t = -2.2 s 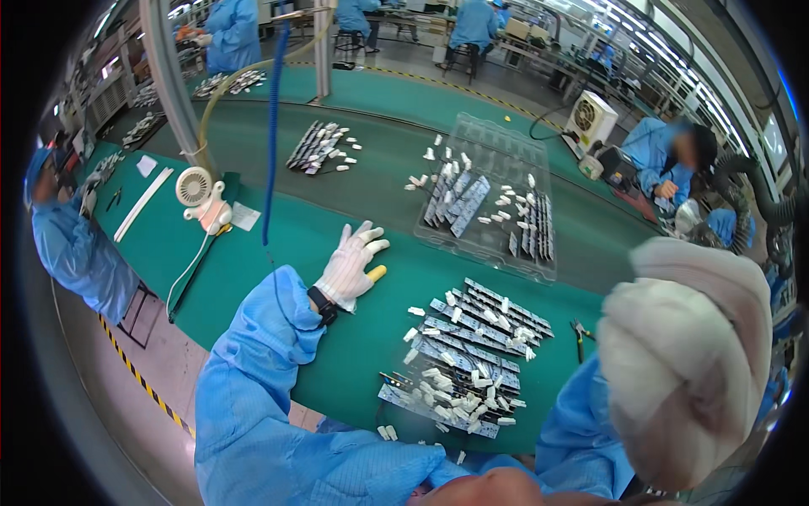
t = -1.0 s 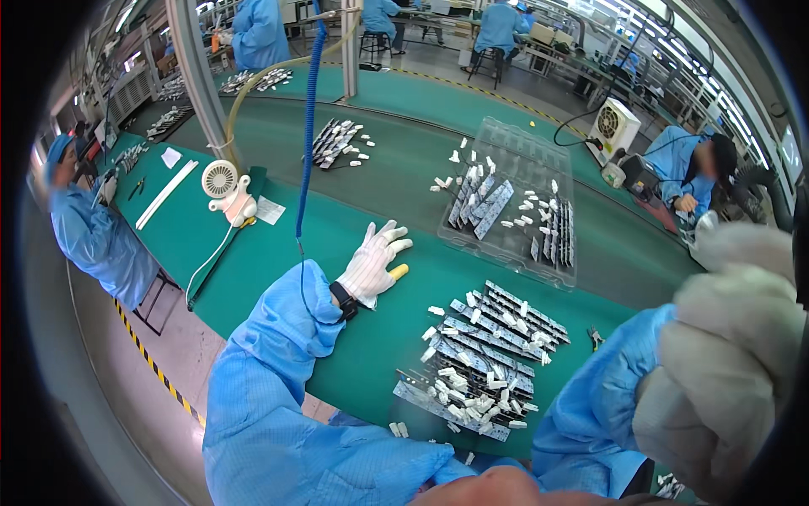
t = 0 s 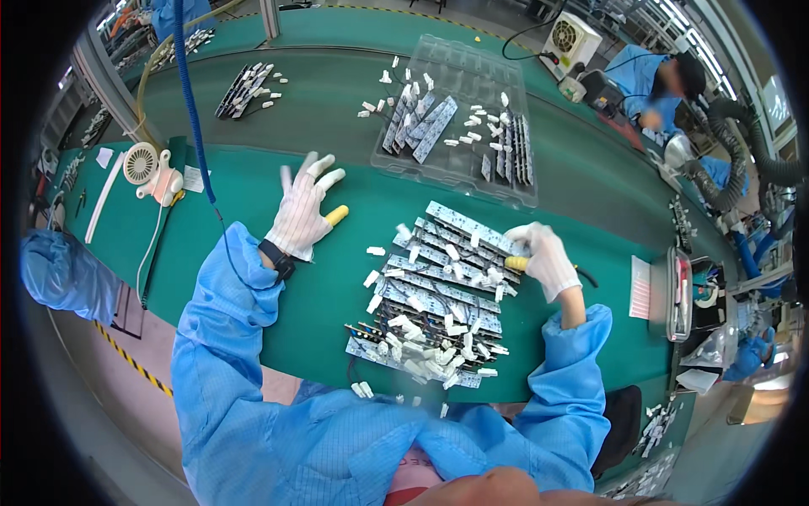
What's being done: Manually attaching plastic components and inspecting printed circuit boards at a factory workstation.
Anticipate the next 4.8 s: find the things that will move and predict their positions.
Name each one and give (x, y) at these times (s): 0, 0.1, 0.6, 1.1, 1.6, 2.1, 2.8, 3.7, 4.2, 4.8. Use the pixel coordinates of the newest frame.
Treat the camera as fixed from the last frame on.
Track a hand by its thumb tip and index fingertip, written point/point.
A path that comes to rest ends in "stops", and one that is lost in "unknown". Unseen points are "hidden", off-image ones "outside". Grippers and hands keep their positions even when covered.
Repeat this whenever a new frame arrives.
long white LED circuit board with wired connectors: (475, 228) (484, 225) (474, 231) (460, 257) (466, 262) (468, 266) (462, 264) (440, 261) stops
left hand: (340, 211)/(339, 174) (337, 211)/(331, 168) (368, 186)/(395, 165) (407, 266)/(410, 228) (400, 274)/(401, 234) (403, 281)/(406, 239) (394, 270)/(392, 231) (372, 222)/(374, 202) (376, 236)/(375, 204) (370, 230)/(370, 204)
right hand: (511, 261)/(510, 242) (518, 251)/(518, 228) (538, 253)/(527, 233) (528, 258)/(532, 235) (553, 257)/(542, 243) (556, 259)/(543, 242) (556, 264)/(547, 248) (553, 281)/(527, 255) (542, 276)/(530, 253) (539, 277)/(529, 256)

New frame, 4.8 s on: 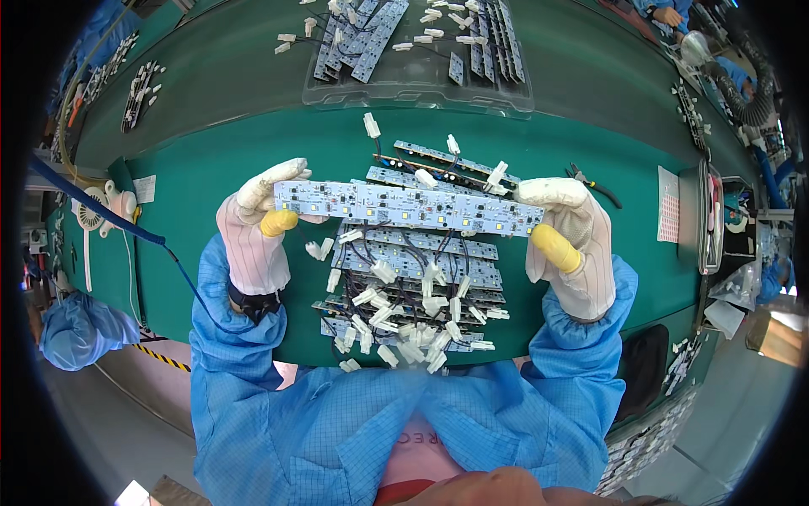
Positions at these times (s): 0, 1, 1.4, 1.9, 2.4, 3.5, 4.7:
long white LED circuit board with wired connectors: (408, 207) (402, 198) (409, 204) (409, 208) (399, 190) (403, 191) (213, 172)
left hand: (293, 206)/(297, 164) (307, 197)/(314, 169) (319, 214)/(316, 168) (331, 240)/(321, 186) (305, 191)/(304, 154) (286, 183)/(324, 163) (186, 74)/(176, 63)
right hand: (541, 234)/(527, 192) (543, 214)/(524, 180) (543, 217)/(531, 181) (539, 203)/(529, 172) (533, 207)/(516, 174) (532, 202)/(512, 185) (578, 164)/(552, 140)

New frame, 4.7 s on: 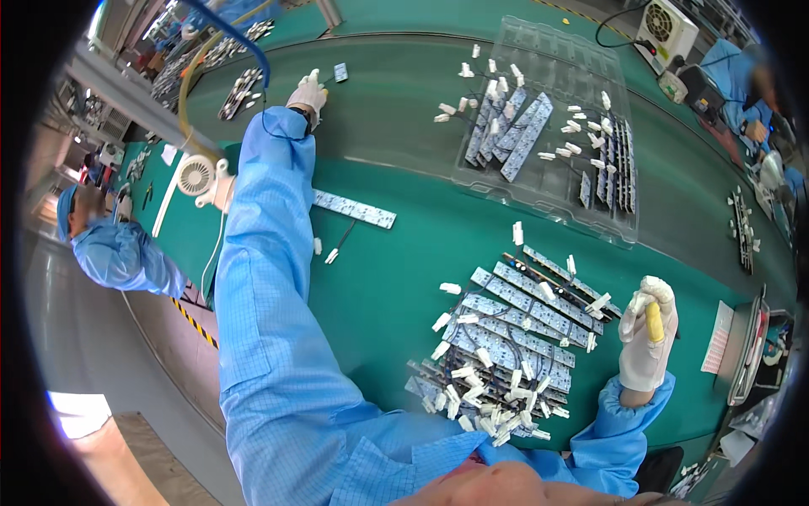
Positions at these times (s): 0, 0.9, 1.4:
short white LED circuit board with a wire: (340, 72) (576, 317) (576, 337)
left hand: (326, 90)/(318, 74) (511, 358)/(517, 348) (477, 408)/(484, 411)
right hand: (661, 306)/(647, 279) (542, 391)/(616, 285) (584, 380)/(650, 303)

